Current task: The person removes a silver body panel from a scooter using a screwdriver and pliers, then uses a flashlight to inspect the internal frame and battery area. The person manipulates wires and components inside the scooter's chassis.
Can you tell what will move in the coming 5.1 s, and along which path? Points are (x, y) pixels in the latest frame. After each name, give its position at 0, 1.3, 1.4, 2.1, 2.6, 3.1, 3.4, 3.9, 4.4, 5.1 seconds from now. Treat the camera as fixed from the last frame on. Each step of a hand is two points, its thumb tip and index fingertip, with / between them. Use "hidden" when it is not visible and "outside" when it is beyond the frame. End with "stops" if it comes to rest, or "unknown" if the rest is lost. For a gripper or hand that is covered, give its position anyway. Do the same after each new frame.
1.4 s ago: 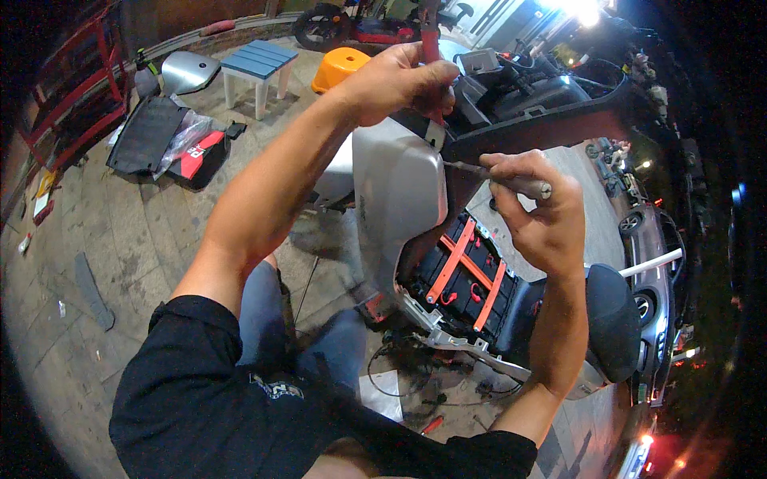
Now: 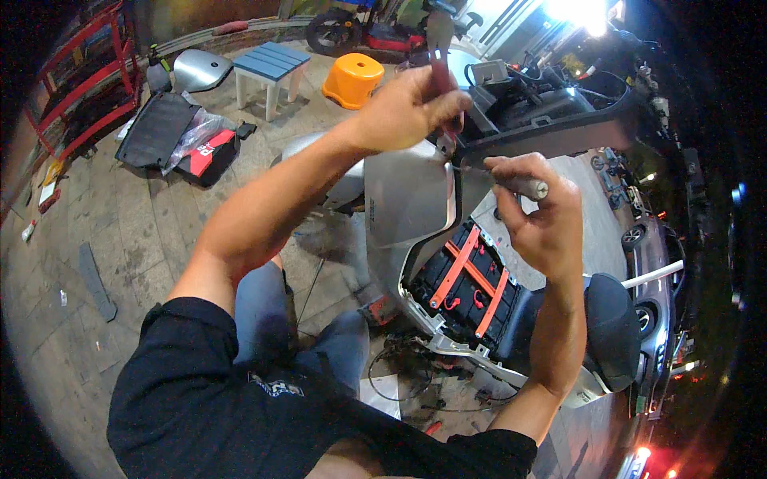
red-handled pry tool: (442, 81) (425, 73) (423, 71) (417, 68) (407, 72) (446, 72) (441, 74) (430, 77) (440, 69) (420, 82)
clear-handled flat screwdriver: (503, 180) (499, 222) (499, 222) (495, 232) (494, 230) (501, 221) (506, 213) (497, 225) (507, 214) (491, 233)
silver scooter body panel: (407, 216) (407, 216) (407, 216) (407, 216) (407, 216) (406, 185) (404, 182) (404, 184) (406, 181) (404, 187)
left hand: (467, 101)/(461, 107) (432, 65)/(430, 76) (429, 63)/(428, 76) (423, 61)/(423, 77) (418, 69)/(414, 81) (462, 75)/(451, 83) (458, 75)/(448, 82) (451, 85)/(441, 90) (458, 72)/(448, 81) (443, 91)/(430, 95)
right hand: (503, 185)/(500, 171) (487, 223)/(505, 218) (488, 224)/(505, 218) (479, 238)/(505, 226) (481, 238)/(502, 230) (489, 229)/(506, 220) (496, 223)/(514, 216) (485, 231)/(504, 223) (491, 221)/(507, 212) (479, 236)/(500, 229)

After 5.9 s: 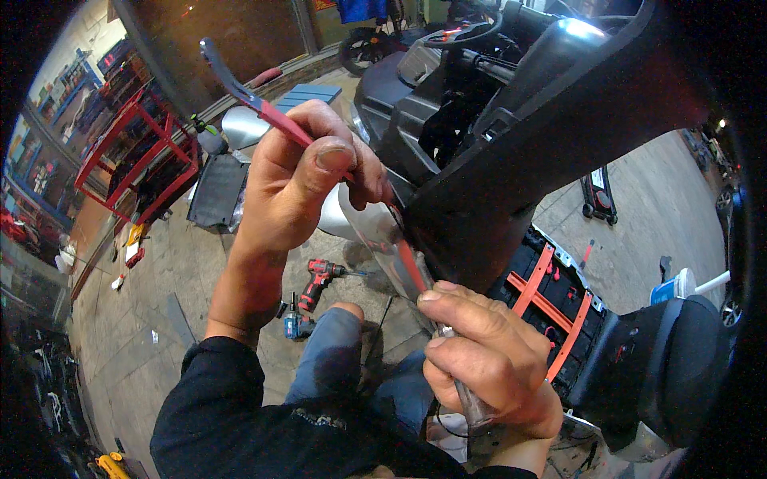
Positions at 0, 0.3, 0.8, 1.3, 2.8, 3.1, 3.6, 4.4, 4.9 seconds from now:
red-handled pry tool: (306, 141) (315, 129) (351, 108) (349, 115) (330, 105) (322, 106) (334, 112) (300, 123) (294, 160)
clear-handled flat screwdriver: (448, 341) (449, 340) (475, 314) (507, 332) (445, 347) (462, 339) (498, 302) (475, 320) (494, 306)
silver scooter body panel: (389, 251) (385, 246) (385, 250) (392, 259) (401, 264) (402, 260) (400, 270) (370, 273) (382, 255)
left hand: (326, 149)/(343, 153) (321, 119)/(336, 129) (373, 106)/(375, 117) (361, 98)/(368, 107) (338, 91)/(352, 93) (332, 97)/(343, 101) (340, 97)/(350, 103) (301, 109)/(323, 118) (311, 145)/(322, 154)
right hand: (425, 354)/(430, 342) (426, 352)/(430, 343) (463, 319)/(472, 314) (502, 352)/(529, 343) (429, 339)/(446, 349) (438, 336)/(457, 347) (473, 305)/(503, 302) (454, 320)/(477, 327) (482, 313)/(511, 316)

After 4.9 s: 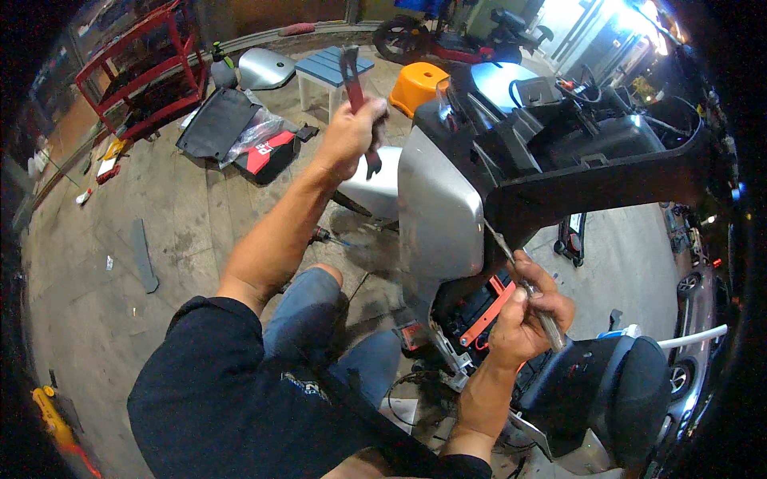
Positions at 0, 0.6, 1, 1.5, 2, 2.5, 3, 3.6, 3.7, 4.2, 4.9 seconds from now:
red-handled pry tool: (360, 111) (395, 149) (389, 146) (375, 147) (428, 102) (443, 124) (483, 97) (510, 105) (511, 105) (509, 110) (495, 120)
clear-handled flat screwdriver: (525, 285) (534, 284) (534, 283) (526, 288) (519, 286) (511, 295) (517, 293) (537, 265) (544, 253) (508, 298) (506, 335)
silver scooter body panel: (439, 222) (443, 221) (442, 221) (441, 231) (441, 231) (450, 241) (451, 241) (451, 244) (451, 243) (448, 249) (459, 247)
left hand: (382, 104)/(388, 116) (411, 129)/(410, 153) (414, 134)/(402, 146) (370, 99)/(400, 113) (409, 69)/(431, 92) (409, 99)/(460, 129) (495, 80)/(501, 105) (535, 94)/(526, 113) (538, 97)/(534, 110) (533, 111)/(529, 115) (493, 55)/(487, 95)
right hand: (513, 289)/(539, 295) (525, 286)/(541, 292) (526, 284)/(543, 290) (516, 287)/(533, 293) (506, 284)/(528, 290) (495, 288)/(510, 296) (502, 285)/(516, 290) (521, 264)/(535, 249) (525, 257)/(537, 239) (486, 282)/(504, 280) (494, 326)/(499, 320)

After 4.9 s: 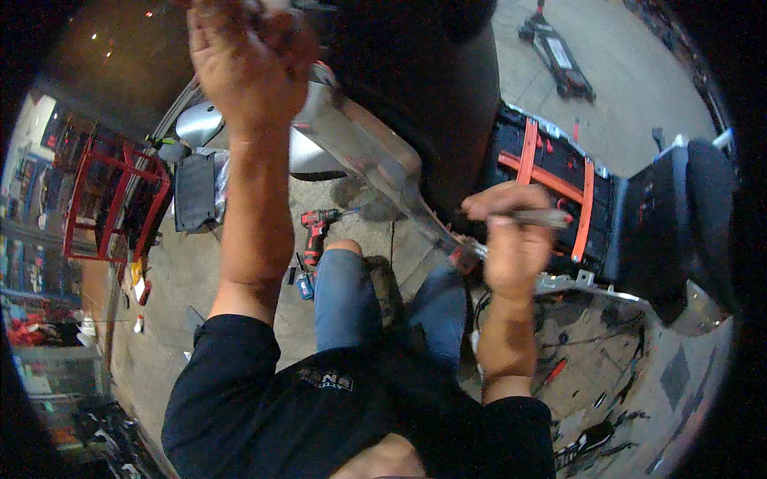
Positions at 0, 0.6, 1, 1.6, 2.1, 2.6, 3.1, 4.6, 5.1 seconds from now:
red-handled pry tool: (264, 24) (208, 30) (177, 58) (131, 200) (327, 190) (334, 184) (348, 186) (318, 216) (338, 208)
clear-handled flat screwdriver: (515, 217) (408, 229) (403, 232) (402, 234) (404, 234) (422, 258) (420, 260) (427, 259) (425, 264)
silver scooter body panel: (372, 156) (364, 159) (358, 166) (315, 177) (342, 188) (339, 196) (337, 201) (343, 216) (338, 216)
left hand: (182, 3)/(234, 18) outside/(194, 40) (101, 21)/(116, 77) (88, 137)/(54, 163) (359, 199)/(394, 157) (360, 183)/(379, 161) (351, 174)/(373, 160) (310, 196)/(341, 164) (324, 190)/(355, 163)
right hand: (493, 214)/(494, 204) (411, 236)/(419, 203) (407, 239)/(414, 208) (405, 238)/(411, 207) (406, 238)/(406, 215) (425, 254)/(434, 225) (426, 269)/(440, 237) (428, 257)/(439, 238) (425, 260)/(435, 241)

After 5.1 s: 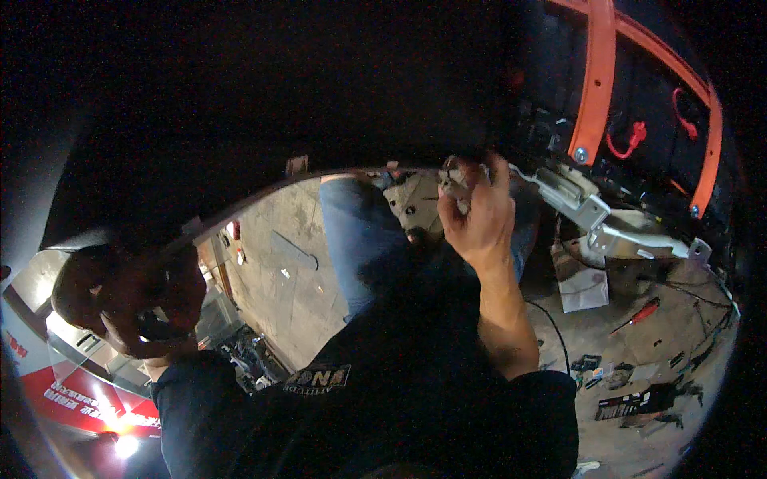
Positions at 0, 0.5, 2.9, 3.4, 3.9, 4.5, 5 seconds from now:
red-handled pry tool: (153, 314) (145, 323) hidden hidden hidden (175, 147) (172, 154)
clear-handled flat screwdriver: (453, 188) (454, 173) (477, 185) stops
silver scooter body panel: (264, 194) (258, 182) hidden (226, 236) (323, 179) (301, 188) (300, 192)
small black flashlight: hidden hidden (341, 185) (344, 175) (341, 182) (406, 345) (447, 350)
right hand: (445, 189)/(458, 156) (448, 178)/(461, 146) (395, 216)/(392, 209) (339, 183)/(339, 178) (343, 182)/(340, 172) (416, 335)/(414, 314) (451, 344)/(463, 318)

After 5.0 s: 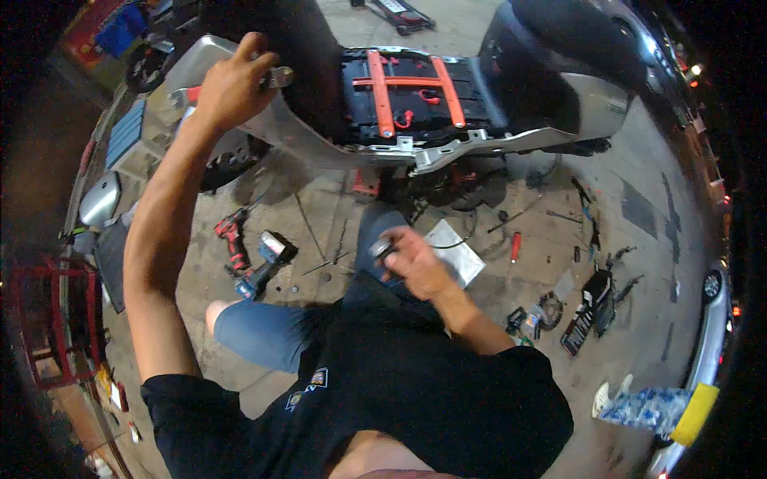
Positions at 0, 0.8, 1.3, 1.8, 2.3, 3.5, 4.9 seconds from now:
silver scooter body panel: (282, 123) (280, 106) (274, 110) (271, 111) (267, 111) (266, 112) (269, 106)
small black flashlight: (383, 249) (420, 151) (406, 107) (402, 97) (406, 101) (401, 57) (395, 39)
left hand: (267, 84)/(273, 59) (237, 97)/(251, 72) (234, 96)/(242, 80) (240, 90)/(238, 79) (237, 89)/(236, 77) (228, 109)/(236, 88) (237, 102)/(248, 84)
right hand: (384, 261)/(378, 238) (412, 172)/(415, 155) (400, 147)/(405, 125) (398, 142)/(403, 118) (404, 151)/(412, 122) (405, 132)/(415, 95) (401, 124)/(407, 82)

